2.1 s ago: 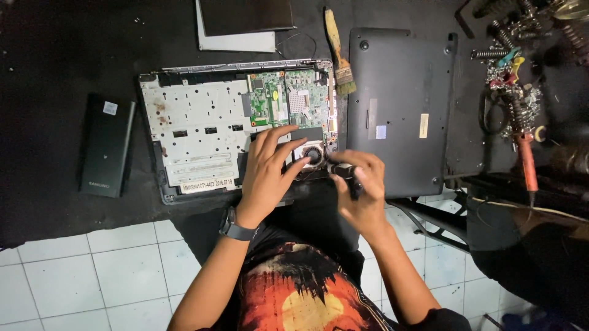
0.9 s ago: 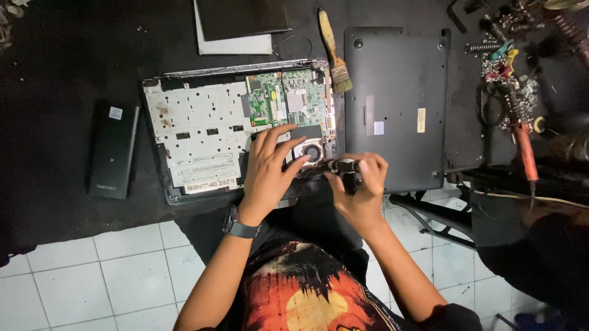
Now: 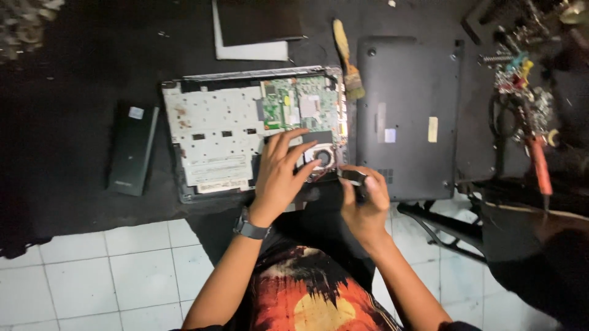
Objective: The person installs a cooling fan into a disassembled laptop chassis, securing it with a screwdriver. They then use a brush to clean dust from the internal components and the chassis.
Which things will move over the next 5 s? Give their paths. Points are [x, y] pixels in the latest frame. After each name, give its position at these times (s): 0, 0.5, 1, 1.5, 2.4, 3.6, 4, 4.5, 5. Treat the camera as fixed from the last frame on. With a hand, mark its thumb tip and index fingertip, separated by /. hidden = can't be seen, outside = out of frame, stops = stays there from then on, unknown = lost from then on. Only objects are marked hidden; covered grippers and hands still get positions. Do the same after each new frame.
black and white screwdriver: [352, 177] [340, 241] [338, 229] [338, 227] [379, 243] [367, 240] [375, 192] [335, 176] [333, 175]
left hand: [320, 161]/[315, 145] [278, 132]/[279, 118] [163, 40]/[157, 31] [165, 34]/[158, 33] [305, 200]/[302, 183] [318, 210]/[309, 186] [306, 165]/[303, 144] [311, 158]/[311, 142] [311, 159]/[310, 143]
right hand: [341, 179]/[363, 179] [337, 239]/[327, 214] [335, 222]/[328, 204] [334, 223]/[326, 203] [382, 261]/[377, 203] [350, 232]/[347, 211] [353, 191]/[410, 189] [324, 177]/[358, 165] [322, 177]/[347, 168]

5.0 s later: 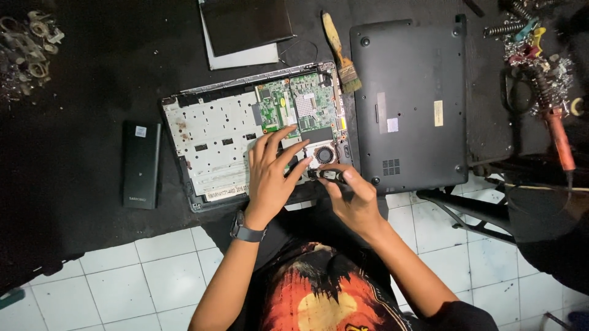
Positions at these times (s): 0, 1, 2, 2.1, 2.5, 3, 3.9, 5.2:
black and white screwdriver: [331, 175] [320, 175] [320, 180] [321, 182] [317, 180] [327, 178] [385, 137] hidden
wooden-handled paintbrush: [341, 54] [341, 54] [341, 54] [341, 54] [341, 54] [341, 54] [341, 54] [297, 103]
left hand: [310, 159]/[308, 144] [309, 162]/[308, 144] [311, 162]/[308, 144] [310, 160]/[308, 144] [312, 161]/[308, 144] [311, 159]/[308, 144] [310, 159]/[308, 143] [265, 153]/[245, 125]
right hand: [322, 177]/[344, 167] [316, 179]/[327, 170] [315, 180]/[320, 183] [308, 182]/[321, 188] [315, 179]/[313, 185] [316, 178]/[335, 176] [358, 146]/[415, 117] [283, 126]/[282, 108]

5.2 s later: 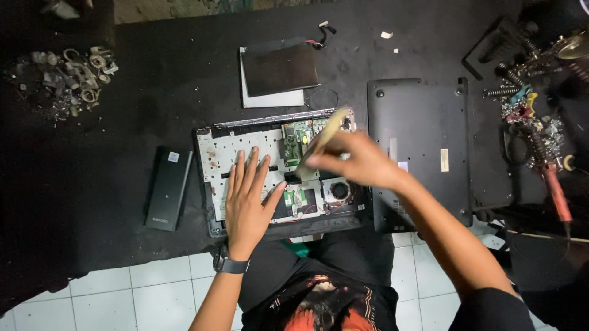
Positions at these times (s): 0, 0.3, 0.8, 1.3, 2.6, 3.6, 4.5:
wooden-handled paintbrush: [322, 143] [297, 125] [293, 135] [303, 159] [341, 133] [347, 146] [368, 105]
right hand: [308, 161]/[307, 145] [302, 133]/[299, 128] [293, 154]/[291, 150] [303, 172]/[301, 170] [353, 142]/[338, 123] [347, 163]/[346, 155] [362, 110]/[368, 104]

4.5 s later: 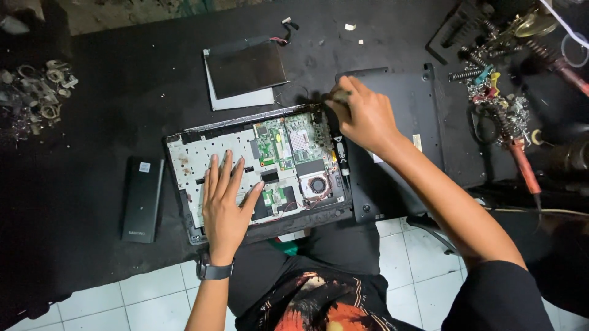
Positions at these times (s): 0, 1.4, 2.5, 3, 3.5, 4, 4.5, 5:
wooden-handled paintbrush: [335, 97] [359, 162] [373, 188] [296, 190] [235, 212] [185, 178] [179, 144] [188, 183]
left hand: [263, 184]/[243, 160] [264, 185]/[244, 161] [263, 185]/[243, 162] [256, 183]/[243, 163] [191, 231]/[184, 216] [237, 244]/[201, 215] stops
right hand: [330, 103]/[336, 97] [342, 170]/[354, 177] [349, 188]/[356, 184] [285, 201]/[288, 199] [221, 225]/[224, 222] [178, 190]/[183, 185] [175, 156]/[181, 144] [195, 178]/[186, 173]

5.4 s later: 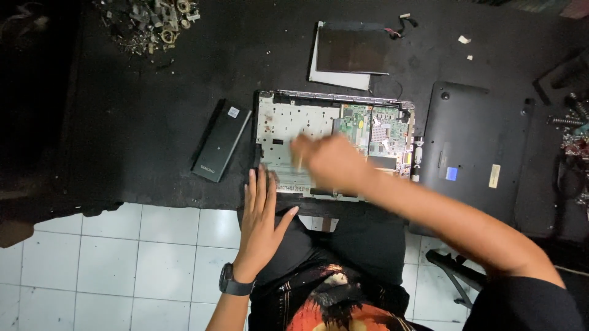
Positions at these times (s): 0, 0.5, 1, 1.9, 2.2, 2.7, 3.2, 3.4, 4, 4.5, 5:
wooden-handled paintbrush: [298, 156] [310, 178] [343, 118] [377, 252] [393, 261] [380, 248] [378, 248] [379, 248] [378, 246] [387, 106] [380, 104]
left hand: [296, 208]/[274, 172] [298, 210]/[275, 172] [296, 210]/[274, 173] [288, 195]/[283, 168] [341, 120]/[342, 99] [348, 105]/[344, 96] [345, 111]/[343, 98] [347, 110]/[344, 97] [348, 133]/[348, 115] [349, 138]/[341, 110] [347, 140]/[339, 111]
right hand: [305, 159]/[298, 156] [327, 191]/[311, 196] [357, 120]/[338, 115] [371, 263]/[371, 261] [381, 265]/[380, 263] [374, 253]/[369, 257] [374, 250]/[366, 254] [374, 250]/[367, 255] [366, 255]/[367, 254] [373, 103]/[370, 95] [363, 106]/[360, 102]

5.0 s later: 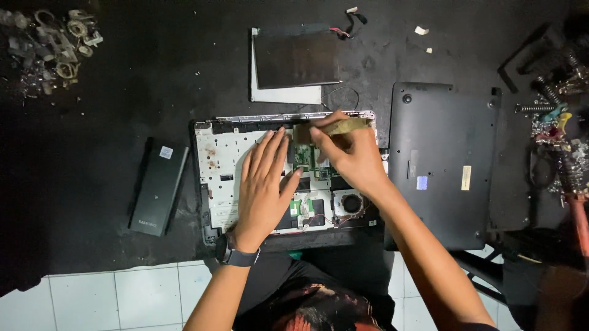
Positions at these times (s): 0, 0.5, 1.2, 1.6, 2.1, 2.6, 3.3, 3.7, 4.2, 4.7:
wooden-handled paintbrush: [333, 129] [333, 131] [339, 132] [356, 140] [419, 224] [395, 287] [411, 287] [443, 187] [438, 170] [438, 170]
left hand: [303, 170]/[289, 139] [305, 170]/[290, 139] [304, 171]/[291, 139] [306, 171]/[291, 139] [306, 171]/[298, 139] [303, 172]/[302, 140] [322, 178]/[302, 138] [325, 175]/[300, 136] [316, 167]/[299, 132] outside
right hand: [314, 133]/[311, 127] [315, 137]/[313, 134] [322, 141]/[322, 139] [337, 146]/[336, 145] [396, 223]/[390, 217] [386, 285]/[377, 284] [395, 281]/[383, 281] [420, 184]/[433, 200] [386, 245]/[384, 249] [358, 260]/[356, 273]

